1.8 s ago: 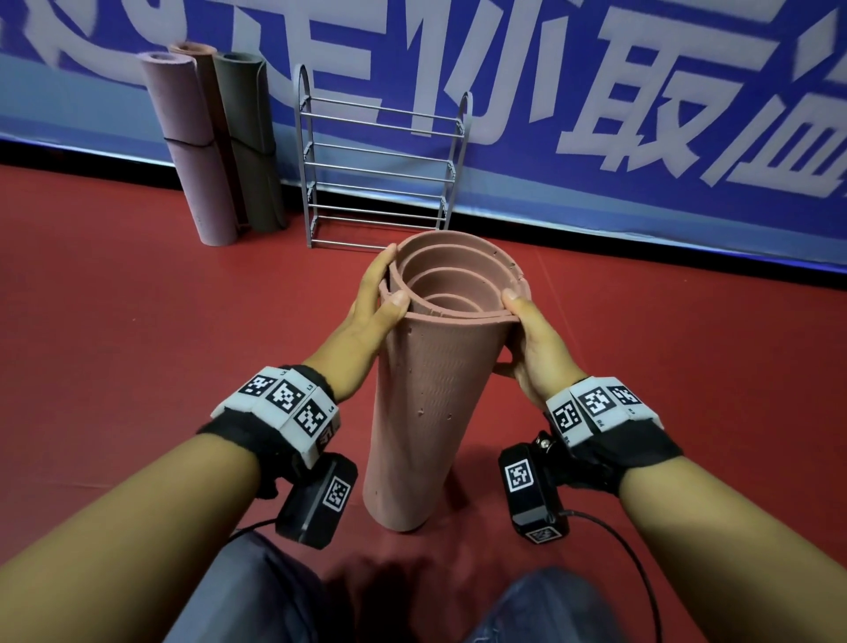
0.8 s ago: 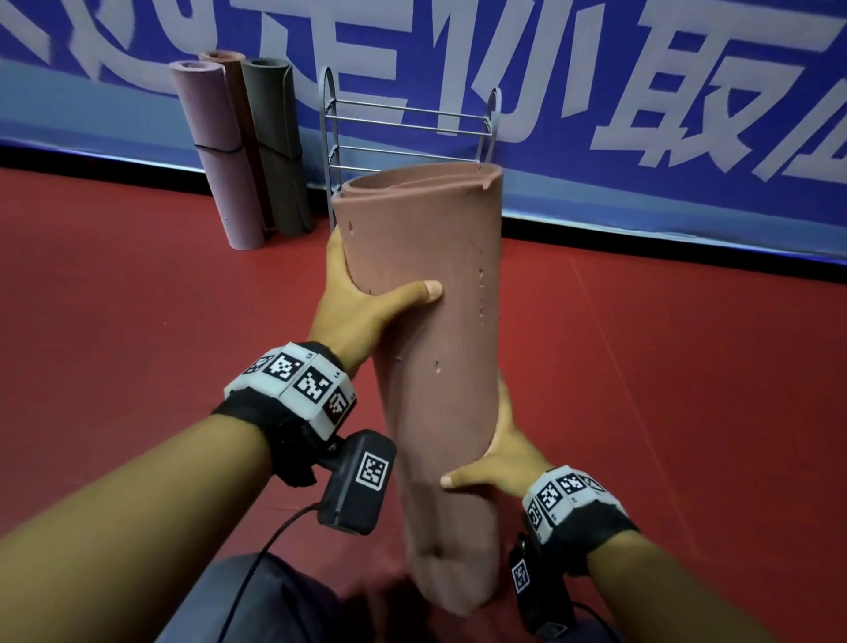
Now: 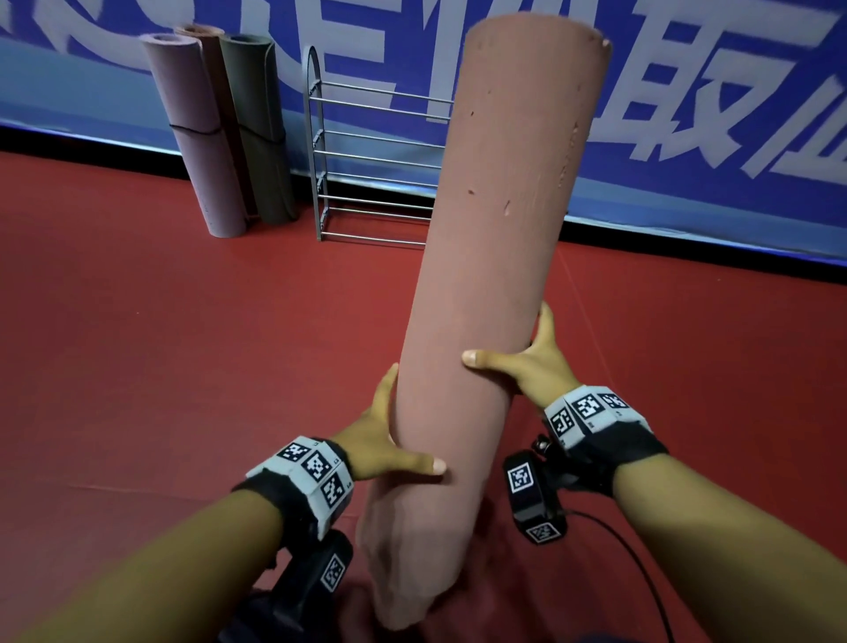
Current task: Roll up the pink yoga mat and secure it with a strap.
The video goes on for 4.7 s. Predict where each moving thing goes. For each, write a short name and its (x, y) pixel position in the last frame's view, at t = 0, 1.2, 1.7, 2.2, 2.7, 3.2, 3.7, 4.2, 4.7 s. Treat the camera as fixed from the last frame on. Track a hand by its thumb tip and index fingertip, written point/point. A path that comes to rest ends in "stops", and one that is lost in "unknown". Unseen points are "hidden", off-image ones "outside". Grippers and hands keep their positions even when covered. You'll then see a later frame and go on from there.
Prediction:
pink yoga mat: (476, 316) (448, 459) (438, 387) (460, 355) (439, 417) (427, 423) (422, 435) (426, 444) (433, 459)
left hand: (445, 466)/(392, 364) (458, 445)/(439, 361) (416, 301)/(437, 305) (468, 168)/(503, 204) (444, 230)/(491, 277) (429, 260)/(446, 278) (437, 255)/(443, 262) (446, 302)/(441, 294) (400, 375)/(420, 369)
right hand: (465, 363)/(518, 299) (474, 414)/(477, 395) (505, 346)/(463, 393) (533, 293)/(487, 375) (526, 254)/(463, 273) (479, 274)/(446, 263) (455, 267)/(435, 228) (453, 312)/(449, 307) (465, 315)/(452, 280)

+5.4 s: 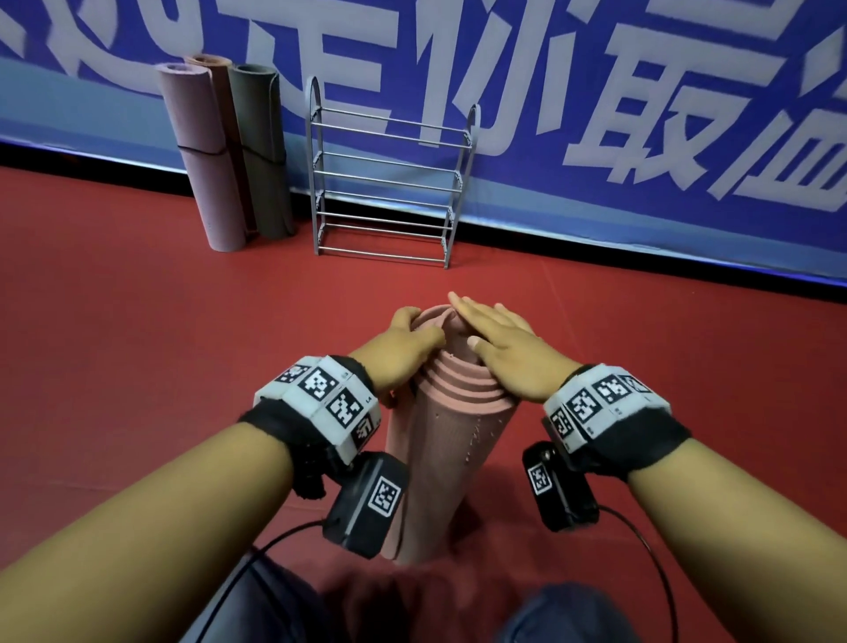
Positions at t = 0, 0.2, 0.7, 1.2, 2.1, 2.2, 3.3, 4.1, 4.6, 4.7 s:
pink yoga mat: (443, 431) (447, 428) (453, 423) (451, 430) (455, 426) (455, 427) (460, 432) (431, 412) (405, 417) (399, 420)
left hand: (439, 331)/(420, 307) (438, 342)/(428, 307) (442, 348)/(425, 307) (436, 347)/(420, 348) (438, 338)/(427, 350) (431, 340)/(417, 348) (455, 406)/(442, 315) (449, 384)/(408, 324) (425, 389)/(383, 316) (424, 403)/(385, 322)
right hand: (463, 338)/(436, 295) (468, 348)/(455, 299) (485, 341)/(481, 314) (498, 333)/(510, 318) (491, 346)/(514, 313) (489, 349)/(513, 314) (490, 369)/(501, 363) (464, 337)/(488, 342) (423, 410)/(423, 344) (405, 416)/(410, 349)

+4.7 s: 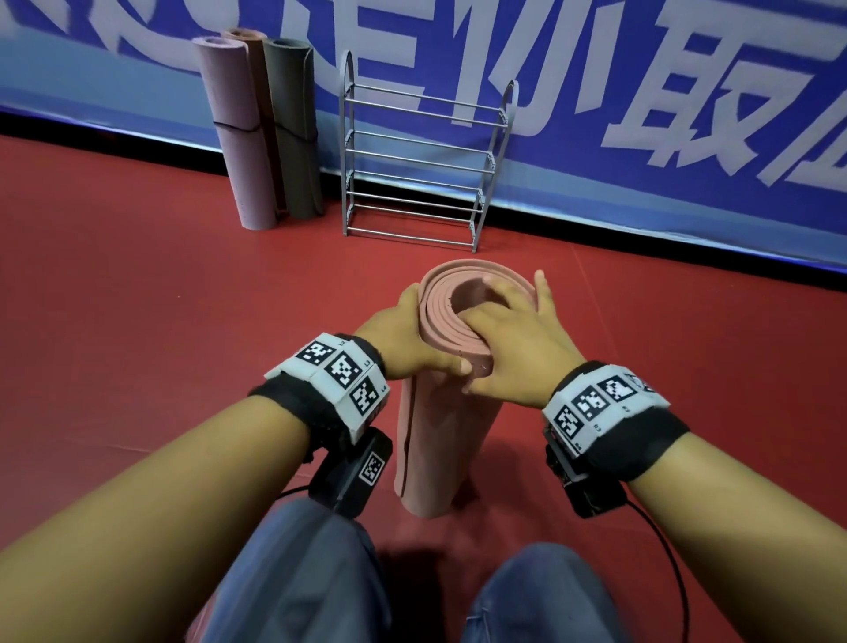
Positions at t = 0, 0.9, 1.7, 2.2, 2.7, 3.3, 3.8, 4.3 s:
pink yoga mat: (447, 391) (388, 376) (297, 333) (305, 390) (300, 400) (299, 404) (299, 395) (301, 337)
black elastic loop strap: hidden (221, 581) (221, 581) (221, 581) (221, 581) (243, 556) (214, 489) (179, 397)
left hand: (478, 373)/(434, 293) (321, 340)/(348, 296) (255, 401)/(255, 389) (239, 492)/(241, 485) (260, 520)/(257, 536) (245, 549)/(246, 552) (253, 483)/(249, 489) (264, 370)/(277, 365)
right hand: (454, 387)/(458, 321) (350, 327)/(384, 303) (315, 370)/(315, 380) (293, 448)/(294, 452) (268, 481)/(279, 479) (267, 480)/(274, 479) (276, 465)/(283, 468) (339, 370)/(325, 372)

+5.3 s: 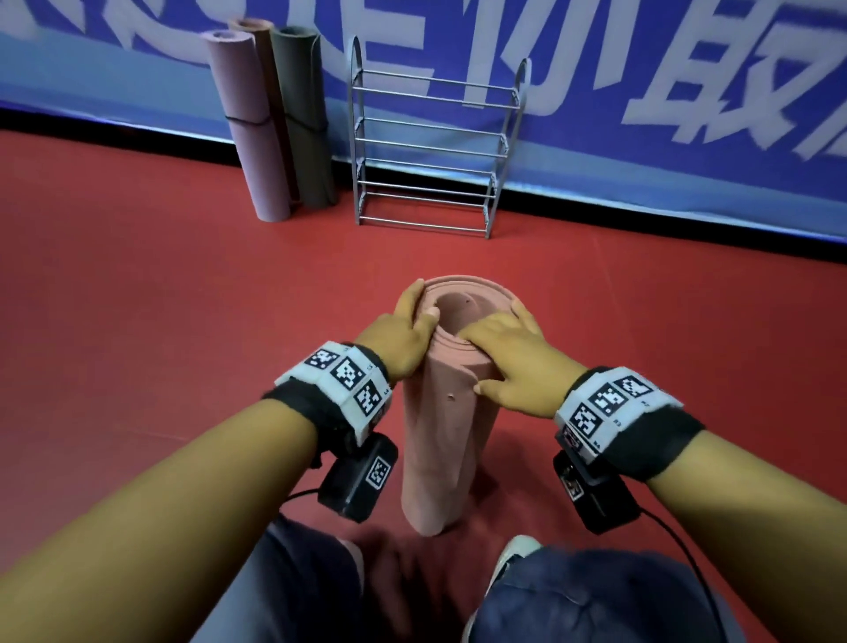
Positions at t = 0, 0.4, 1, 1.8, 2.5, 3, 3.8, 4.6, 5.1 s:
pink yoga mat: (450, 398) (452, 397) (452, 400) (469, 401) (473, 403) (472, 398) (464, 393) (464, 384) (457, 376)
black elastic loop strap: hidden hidden (441, 272) (493, 275) (500, 288) (500, 286) (488, 309) (495, 291) (496, 300)
left hand: (435, 307)/(416, 281) (439, 308)/(418, 283) (443, 316)/(436, 259) (472, 397)/(464, 349) (485, 399)/(483, 348) (478, 386)/(474, 335) (465, 367)/(477, 327) (468, 366)/(505, 329) (450, 359)/(485, 320)
right hand: (470, 389)/(454, 336) (448, 425)/(450, 333) (451, 401)/(455, 354) (496, 361)/(495, 316) (503, 309)/(505, 307) (528, 286)/(536, 310) (527, 300)/(508, 284) (511, 270)/(482, 266) (505, 295)/(481, 301)

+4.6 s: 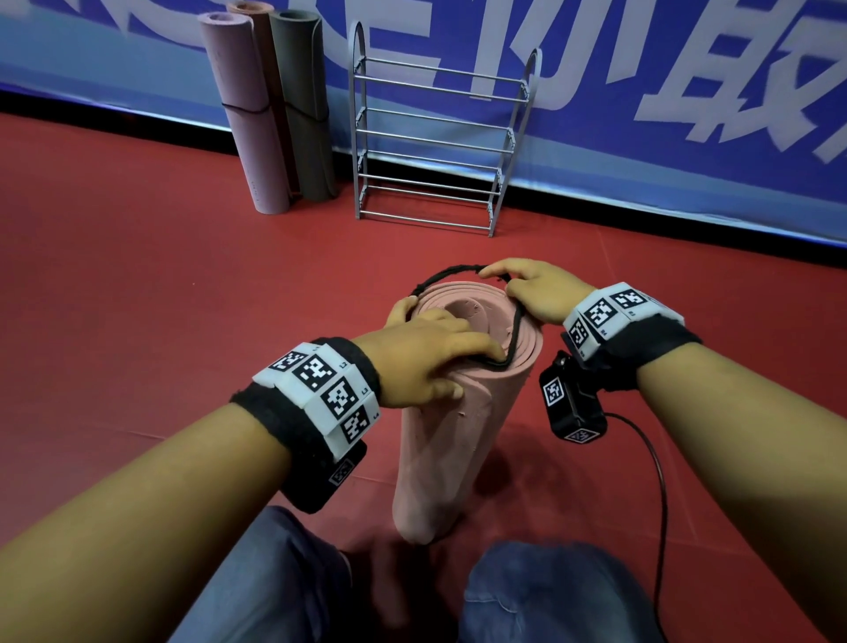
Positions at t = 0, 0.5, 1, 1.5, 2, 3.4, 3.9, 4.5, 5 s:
pink yoga mat: (457, 408) (449, 398) (443, 395) (443, 397) (445, 402) (446, 414) (443, 415) (452, 409) (452, 404)
black elastic loop strap: (492, 318) (499, 336) (478, 320) (468, 344) (456, 362) (443, 325) (436, 316) (430, 367) (444, 399)
left hand: (462, 389)/(504, 348) (443, 379)/(483, 338) (443, 345)/(468, 301) (447, 344)/(463, 319) (443, 364)/(451, 360) (455, 353)/(445, 326) (447, 336)/(435, 304) (386, 305)/(386, 321) (392, 376)/(399, 370)
right hand: (513, 281)/(482, 275) (505, 308)/(479, 314) (520, 342)/(495, 316) (462, 379)/(504, 308) (464, 380)/(509, 318) (453, 361)/(474, 328) (451, 365)/(478, 330) (467, 384)/(493, 347) (477, 390)/(495, 348)

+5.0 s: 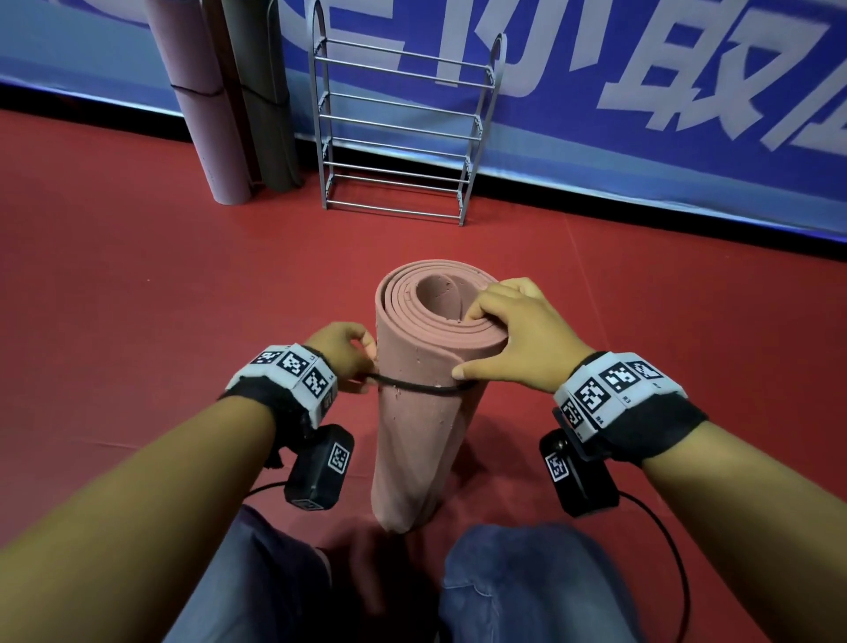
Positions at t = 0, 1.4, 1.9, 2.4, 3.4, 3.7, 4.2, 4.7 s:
pink yoga mat: (426, 391) (425, 350) stops
black elastic loop strap: (418, 387) (429, 385) (426, 353) (424, 361) (419, 370) (420, 390) (415, 400) (423, 395)
left hand: (365, 366)/(372, 359) (377, 351)/(390, 307) (375, 334)/(381, 312) (382, 342)/(383, 291) (371, 358)/(383, 310) (374, 377)/(386, 331) (374, 383)/(382, 346) (390, 385)/(390, 349)
right hand: (451, 376)/(469, 332) (490, 353)/(476, 321) (479, 333)/(477, 304) (472, 354)/(468, 325) (464, 372)/(459, 347) (465, 389)/(456, 366) stops

